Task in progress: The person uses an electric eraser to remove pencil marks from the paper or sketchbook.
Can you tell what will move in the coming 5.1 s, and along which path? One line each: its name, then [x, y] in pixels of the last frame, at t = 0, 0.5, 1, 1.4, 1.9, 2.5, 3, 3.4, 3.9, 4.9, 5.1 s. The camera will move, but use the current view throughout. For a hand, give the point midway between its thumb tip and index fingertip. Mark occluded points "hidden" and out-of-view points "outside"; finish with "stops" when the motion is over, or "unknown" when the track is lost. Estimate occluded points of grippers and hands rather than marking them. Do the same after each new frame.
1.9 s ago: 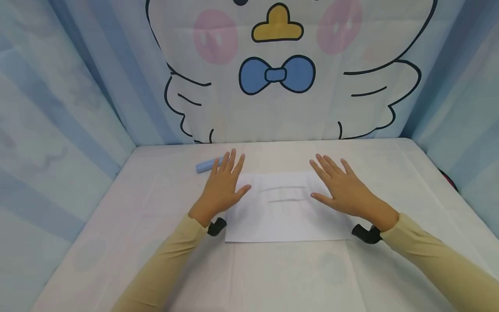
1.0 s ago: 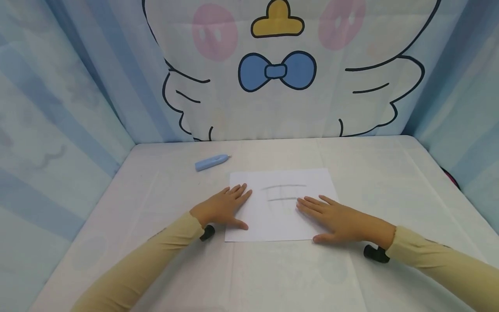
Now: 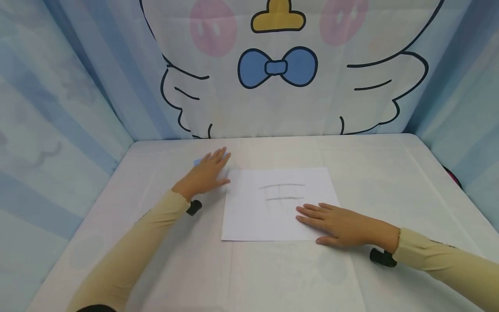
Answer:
light blue electric eraser: [200, 162] [200, 162] [218, 155] [220, 155] [220, 156] [238, 151] [264, 176] [268, 184] [263, 183] [254, 181] [253, 181]
left hand: [232, 168] [215, 153] [217, 159] [218, 159] [218, 160] [231, 154] [252, 175] [261, 186] [257, 184] [245, 179] [245, 180]

